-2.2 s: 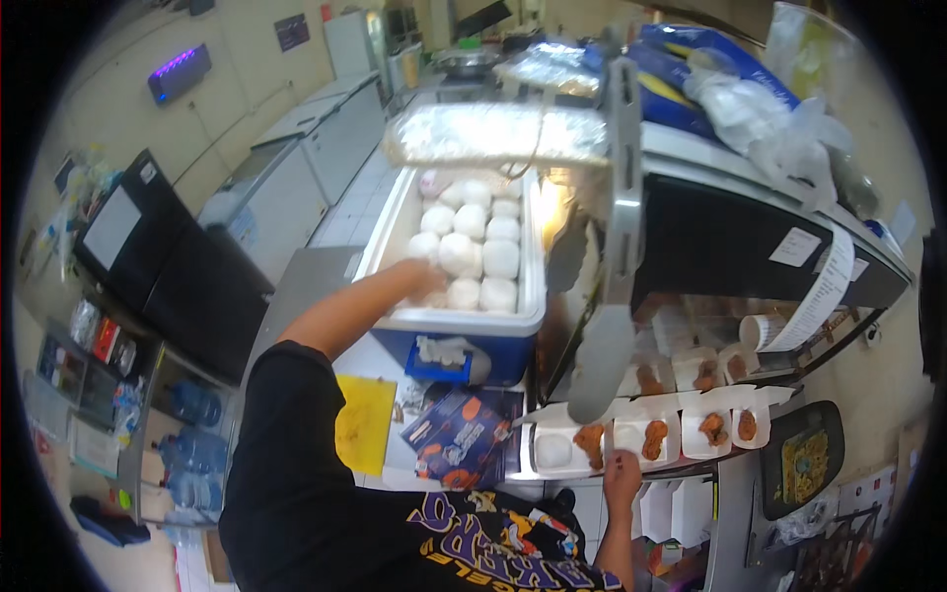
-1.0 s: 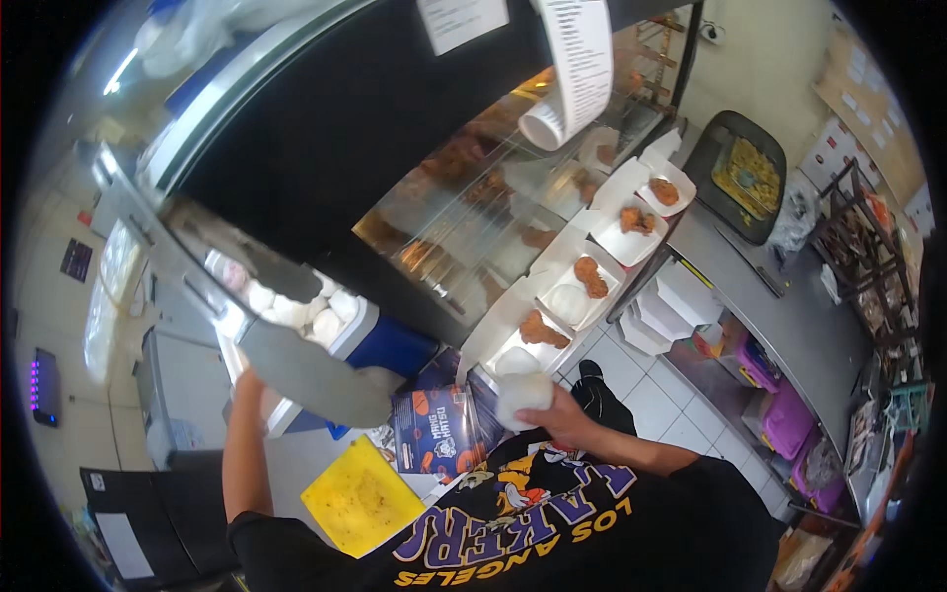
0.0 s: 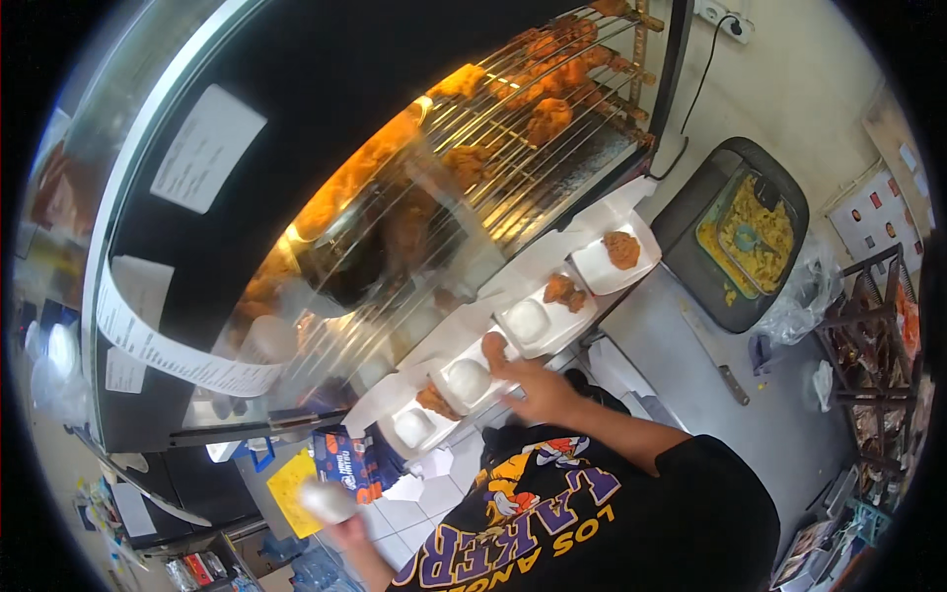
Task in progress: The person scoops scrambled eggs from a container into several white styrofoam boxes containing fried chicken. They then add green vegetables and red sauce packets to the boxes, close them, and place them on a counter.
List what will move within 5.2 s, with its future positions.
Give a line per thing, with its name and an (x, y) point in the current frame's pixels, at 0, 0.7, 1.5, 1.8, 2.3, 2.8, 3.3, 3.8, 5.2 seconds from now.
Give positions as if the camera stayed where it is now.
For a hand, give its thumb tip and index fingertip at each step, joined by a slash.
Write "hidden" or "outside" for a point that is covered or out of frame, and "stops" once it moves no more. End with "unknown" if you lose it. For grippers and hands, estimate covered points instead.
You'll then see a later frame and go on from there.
white wrapped rice ball: (327, 500) (588, 260) (591, 268) stops
sliding glass door of the food warmer: (370, 281) (370, 281) (401, 260) (483, 195) (552, 120) stops
black mesh food cover: (735, 232) (735, 232) (731, 224) (726, 227) (725, 223) (732, 224) (722, 144) (706, 152) (706, 152)
small light blue scoop: hidden (746, 238) (746, 238) (746, 238) (746, 238) (746, 238) (746, 238) (735, 244) (725, 247)
left hand: (303, 505)/(307, 483) (558, 376)/(562, 367) (458, 223)/(419, 199) (567, 158)/(555, 122) (658, 119)/(664, 93) (731, 218)/(712, 179) (735, 191)/(737, 152) (747, 258)/(754, 244) (705, 256)/(703, 266)
right hand: (501, 400)/(501, 376) (576, 255)/(590, 245) (771, 305)/(749, 306) (753, 312)/(735, 324) (763, 314)/(740, 327) (757, 309)/(734, 315) (719, 209)/(721, 185) (752, 257)/(754, 251) (729, 264)/(729, 267)

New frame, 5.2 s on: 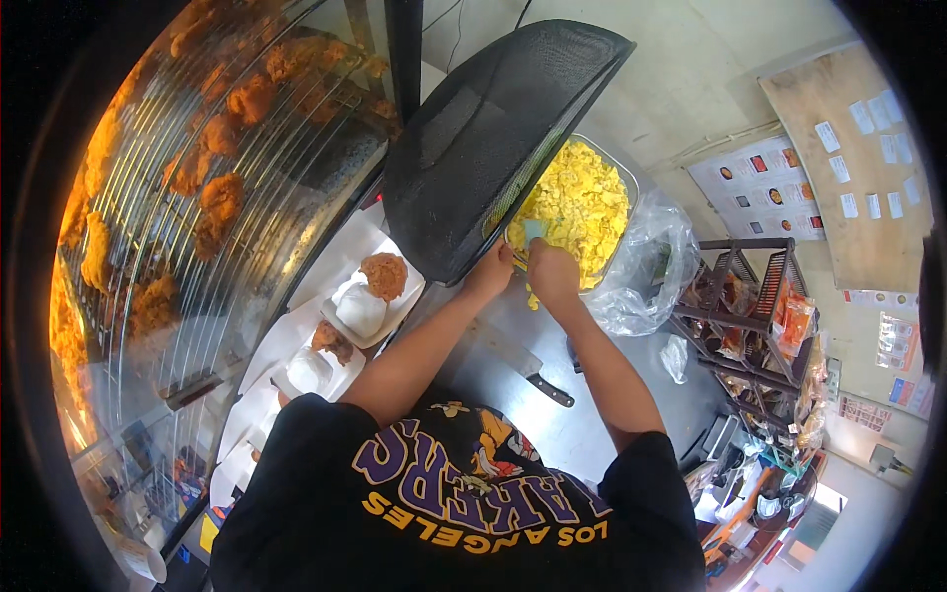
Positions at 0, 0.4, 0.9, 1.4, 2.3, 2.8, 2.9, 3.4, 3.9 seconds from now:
small light blue scoop: (534, 231) (532, 236) (560, 238) (422, 298) (573, 264) (555, 233) (564, 220) (580, 202) (566, 208)
left hand: (507, 246)/(506, 256) (522, 237)/(513, 261) (447, 328)/(447, 316) (421, 354)/(396, 325) (474, 338)/(466, 347) (508, 238)/(502, 250) (504, 234)/(499, 248) stops
right hand: (538, 256)/(539, 256) (551, 250)/(547, 244) (577, 260)/(568, 259) (446, 330)/(441, 321) (571, 303)/(568, 298) (584, 246)/(578, 241) (591, 239)/(589, 237) (579, 236)/(580, 228) (578, 223)/(577, 226)

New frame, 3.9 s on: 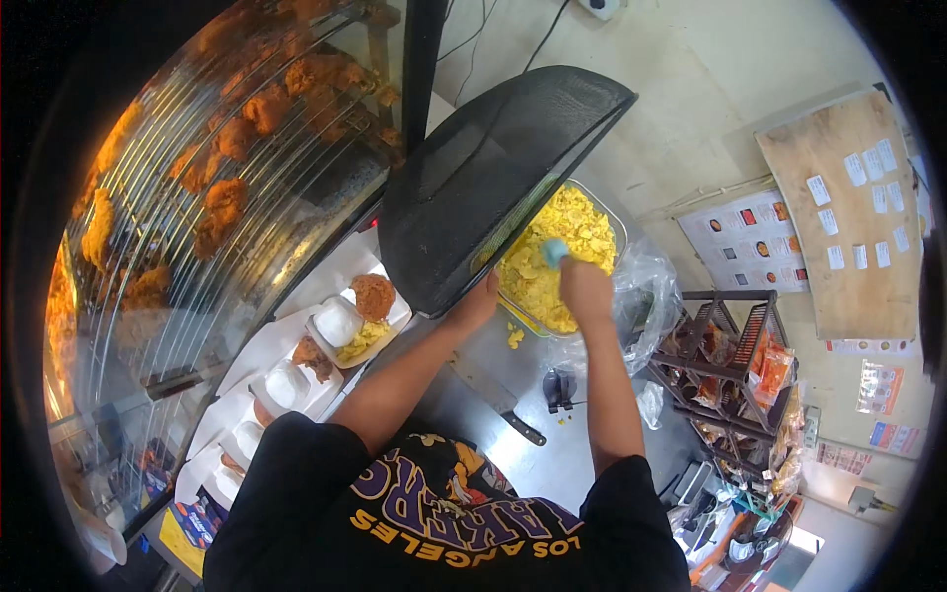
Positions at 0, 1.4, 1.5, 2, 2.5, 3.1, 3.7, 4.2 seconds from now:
small light blue scoop: (555, 252) (539, 247) (524, 262) (520, 275) (527, 254) (519, 277) (535, 261) (514, 276)
right hand: (565, 267)/(564, 270) (546, 272)/(546, 274) (541, 277)/(542, 280) (537, 293)/(539, 293) (546, 271)/(546, 271) (536, 301)/(532, 297) (545, 286)/(544, 282) (531, 290)/(530, 293)

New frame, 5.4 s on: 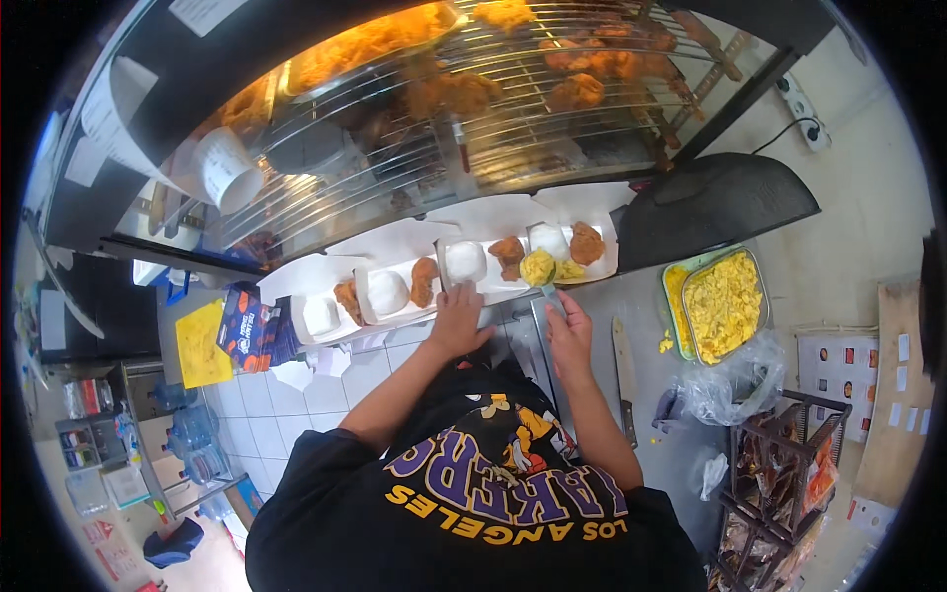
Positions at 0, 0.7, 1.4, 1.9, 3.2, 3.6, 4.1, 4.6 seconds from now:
small light blue scoop: (539, 269) (615, 311) (713, 285) (727, 305) (696, 319) (691, 303) (683, 301) (715, 314)
left hand: (492, 330)/(480, 296) (535, 375)/(539, 349) (670, 295)/(656, 301) (672, 293)/(657, 307) (671, 293)/(658, 308) (670, 290)/(658, 307) (669, 289)/(657, 306) (646, 299)/(635, 308)
right hand: (547, 304)/(545, 292) (616, 346)/(614, 340) (715, 316)/(714, 307) (712, 328)/(713, 323) (693, 331)/(690, 333) (686, 313)/(684, 312) (684, 318)/(684, 315) (721, 335)/(714, 331)

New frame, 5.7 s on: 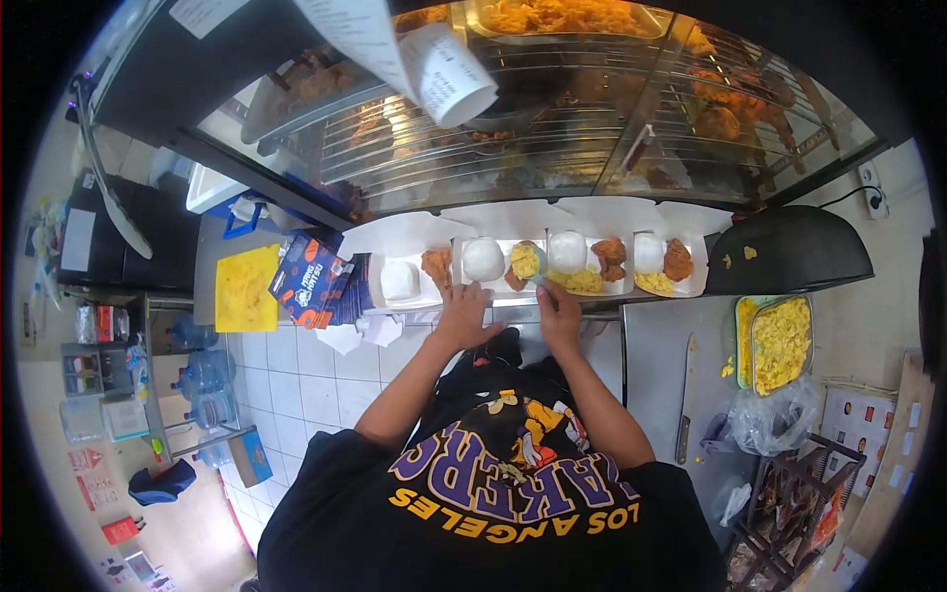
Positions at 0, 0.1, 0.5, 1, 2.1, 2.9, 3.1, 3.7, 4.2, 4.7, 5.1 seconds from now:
small light blue scoop: (525, 262) (514, 269) (518, 270) (541, 278) (764, 349) (776, 350) (753, 363) (770, 347) (753, 350) (770, 347) (754, 355)
left hand: (500, 327)/(485, 294) (496, 327)/(481, 288) (478, 324)/(468, 297) (530, 351)/(527, 348) (731, 320)/(719, 326) (737, 324)/(723, 340) stops
right hand: (540, 292)/(538, 282) (530, 301)/(529, 286) (531, 303)/(528, 290) (556, 305)/(553, 300) (755, 371)/(754, 368) (769, 372)/(767, 373) (761, 379)/(758, 380) (772, 370)/(771, 366) (758, 373)/(756, 369) (762, 371)/(764, 364) (753, 375)/(750, 376)

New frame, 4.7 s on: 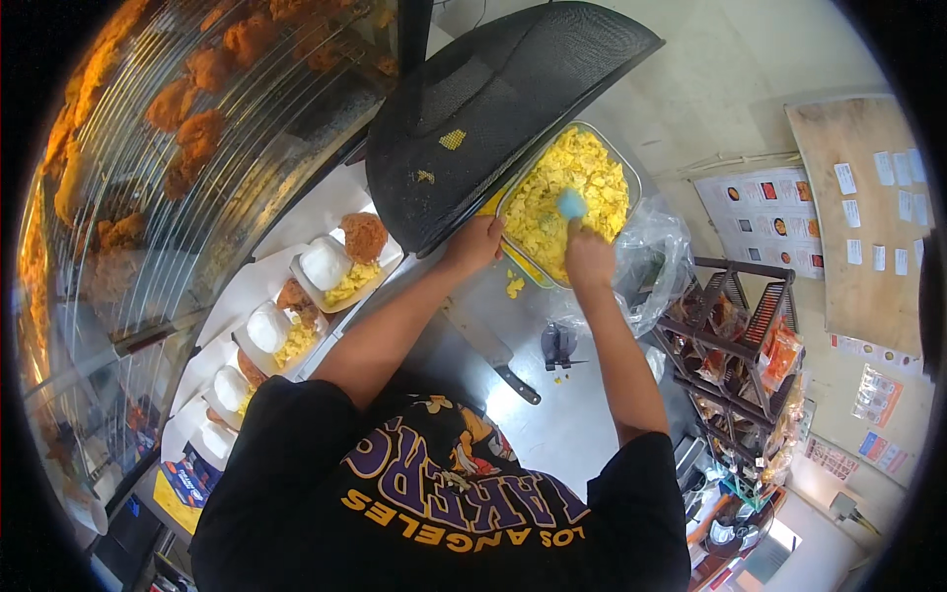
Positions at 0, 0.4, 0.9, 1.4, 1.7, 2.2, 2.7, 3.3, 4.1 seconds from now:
small light blue scoop: (571, 204) (553, 232) (537, 224) (527, 226) (539, 213) (527, 213) (556, 223) (255, 347) (339, 307)
left hand: (504, 219)/(498, 243) (505, 218)/(502, 242) (502, 217)/(502, 241) (499, 222)/(497, 246) (499, 224)/(503, 237) (497, 221)/(494, 236) (394, 364)/(397, 361) (259, 446)/(243, 441) (247, 454)/(232, 448)
right hand: (578, 239)/(577, 228) (565, 255)/(564, 256) (539, 239)/(536, 241) (546, 235)/(539, 239) (546, 240)/(545, 231) (554, 231)/(545, 233) (574, 272)/(561, 264) (252, 412)/(246, 405) (348, 374)/(344, 372)

